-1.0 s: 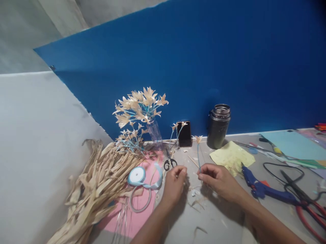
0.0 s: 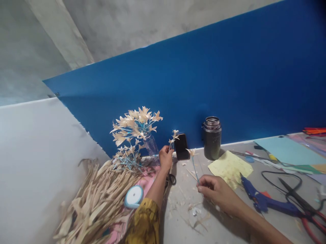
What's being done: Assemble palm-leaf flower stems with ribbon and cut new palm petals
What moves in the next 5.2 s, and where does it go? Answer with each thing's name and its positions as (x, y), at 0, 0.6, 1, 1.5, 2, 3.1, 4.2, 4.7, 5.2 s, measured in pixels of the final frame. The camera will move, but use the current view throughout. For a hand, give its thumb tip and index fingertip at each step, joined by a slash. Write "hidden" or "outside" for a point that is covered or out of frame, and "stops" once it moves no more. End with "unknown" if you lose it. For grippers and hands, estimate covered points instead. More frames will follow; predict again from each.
palm-leaf flower with blue stem: (195, 167) (210, 154) (219, 160) (210, 165) (199, 185) (201, 187) (197, 190) (197, 192) (195, 187)
palm-leaf flower with blue stem: (174, 142) (188, 205) (192, 197) (189, 184) (192, 180) (193, 183) (187, 187) (187, 191) (189, 188)
palm-leaf flower with blue stem: (171, 146) (185, 207) (187, 199) (184, 189) (190, 191) (182, 191) (180, 191) (182, 190) (185, 190)
left hand: (174, 149)/(173, 149) (193, 211)/(185, 208) (195, 200)/(188, 198) (195, 196)/(189, 195) (201, 204)/(199, 202) (199, 207)/(199, 203) (196, 206)/(194, 204) (194, 204)/(195, 208) (194, 203)/(190, 203)
right hand: (200, 189)/(201, 192) (208, 176)/(210, 178) (217, 179)/(219, 185) (209, 187)/(213, 193) (200, 201)/(203, 206) (201, 205)/(205, 213) (201, 211)/(202, 217) (201, 212)/(200, 217) (199, 215)/(198, 218)

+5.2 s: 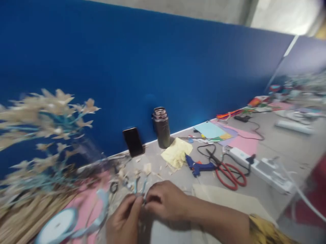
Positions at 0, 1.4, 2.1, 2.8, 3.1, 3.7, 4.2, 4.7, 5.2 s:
palm-leaf flower with blue stem: (145, 182) (152, 191) (155, 190) (156, 193) (156, 193) (157, 201) (157, 201) (158, 201) (160, 198)
palm-leaf flower with blue stem: (137, 184) (141, 190) (145, 189) (148, 187) (147, 188) (147, 195) (147, 198) (148, 202) (151, 195)
palm-leaf flower with blue stem: (132, 189) (129, 205) stops
left hand: (142, 199)/(140, 200) (150, 204)/(150, 216) (152, 205)/(153, 214) (149, 207)/(155, 212) (149, 207)/(154, 211) (153, 229)/(157, 228) (148, 234)/(165, 234) outside (148, 230)/(171, 232)
right hand: (148, 209)/(147, 212) (151, 198)/(159, 208) (151, 202)/(150, 205) (150, 200)/(154, 206) (148, 201)/(153, 210) (147, 216)/(153, 216) (149, 216)/(156, 213) (149, 221)/(157, 220) (151, 217)/(160, 213)

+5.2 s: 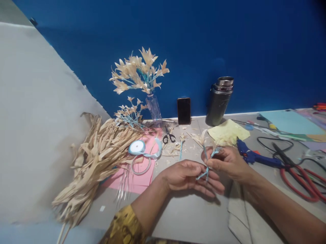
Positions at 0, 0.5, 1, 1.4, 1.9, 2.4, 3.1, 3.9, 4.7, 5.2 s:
palm-leaf flower with blue stem: (213, 154) (212, 155) (213, 151) (212, 153) (214, 148) (213, 146) (209, 149) (206, 151) (166, 135) (166, 137)
palm-leaf flower with blue stem: (204, 148) (202, 148) (204, 146) (201, 146) (204, 139) (203, 138) (197, 144) (192, 145) (155, 134) (157, 134)
palm-leaf flower with blue stem: (181, 150) (181, 150) (181, 150) (181, 150) (181, 150) (181, 150) (181, 150) (181, 150) (179, 153) (190, 149)
left hand: (201, 168)/(218, 181) (209, 179)/(209, 188) (203, 166)/(208, 174) (212, 179)/(210, 186) (201, 161)/(206, 173) (202, 164)/(203, 171) (203, 162)/(207, 168) (200, 155)/(205, 170) (168, 142)/(172, 146) (169, 144)/(173, 150)
right hand: (205, 162)/(209, 164) (205, 163)/(208, 165) (205, 157)/(210, 162) (205, 158)/(208, 161) (206, 153)/(207, 155) (207, 148)/(207, 152) (201, 152)/(200, 157) (201, 151)/(202, 162) (178, 148)/(184, 154) (184, 141)/(189, 149)

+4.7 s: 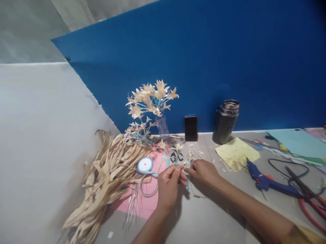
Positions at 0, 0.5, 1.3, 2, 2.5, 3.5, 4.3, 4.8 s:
palm-leaf flower with blue stem: (177, 157) (177, 160) (196, 158) (214, 172) (197, 161) (197, 162) (196, 160) (199, 161)
palm-leaf flower with blue stem: (167, 156) (168, 156) (187, 155) (206, 163) (191, 155) (189, 162) (186, 160) (190, 161)
palm-leaf flower with blue stem: (189, 174) (200, 171) (211, 163) (223, 153) (212, 164) (206, 165) (206, 164) (209, 164)
left hand: (179, 165)/(184, 169) (181, 168)/(185, 173) (198, 167)/(200, 167) (211, 182)/(209, 182) (200, 171)/(197, 172) (202, 180)/(199, 175) (201, 176)/(198, 174) (202, 178)/(199, 172)
right hand: (188, 169)/(194, 176) (194, 162)/(200, 171) (208, 166)/(209, 170) (219, 155)/(220, 158) (210, 164)/(214, 168) (203, 169)/(207, 175) (201, 174)/(200, 178) (200, 173)/(203, 179)

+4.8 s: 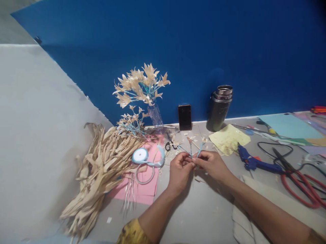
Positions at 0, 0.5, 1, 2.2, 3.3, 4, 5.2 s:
palm-leaf flower with blue stem: (191, 148) (195, 147) (193, 148) (196, 147) (197, 146) (200, 144) (206, 142)
palm-leaf flower with blue stem: (182, 148) (187, 145) (185, 146) (194, 145) (192, 144) (194, 141) (200, 138)
palm-leaf flower with blue stem: (200, 150) (203, 148) (202, 148) (200, 149) (201, 147) (203, 145) (208, 140)
left hand: (194, 164)/(191, 158) (199, 168)/(195, 164) (196, 163)/(195, 166) (197, 170)/(195, 171) (197, 171)/(199, 175) (200, 172)/(200, 177) (196, 163)/(201, 171)
right hand: (193, 158)/(195, 164) (195, 156)/(202, 163) (195, 157)/(198, 164) (194, 160)/(200, 165) (196, 158)/(201, 164) (197, 156)/(203, 162) (200, 151)/(203, 156)

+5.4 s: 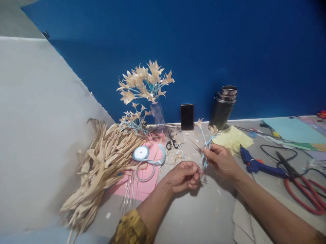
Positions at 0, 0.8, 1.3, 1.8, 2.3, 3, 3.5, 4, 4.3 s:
palm-leaf flower with blue stem: (209, 141) (207, 143) (206, 143) (193, 144) (197, 148) (194, 148) stops
palm-leaf flower with blue stem: (203, 136) (203, 138) (201, 137) (187, 139) (193, 140) (189, 143) (186, 147) (186, 146) (189, 144)
palm-leaf flower with blue stem: (211, 139) (209, 142) (209, 141) (209, 145) (209, 148) (204, 147) (202, 148) stops
left hand: (198, 169)/(200, 174) (192, 168)/(195, 169) (190, 157)/(192, 158) (194, 156)/(191, 151) (194, 155)/(195, 154) (197, 158)/(196, 156) (197, 161)/(194, 160) (196, 159)/(193, 161) (197, 161)/(194, 161)
right hand: (202, 150)/(205, 155) (201, 149)/(206, 157) (198, 149)/(203, 158) (202, 146)/(200, 148) (197, 152)/(198, 153) (196, 154)/(196, 156) (194, 156)/(197, 158) (194, 154)/(196, 157) (194, 154)/(200, 160)

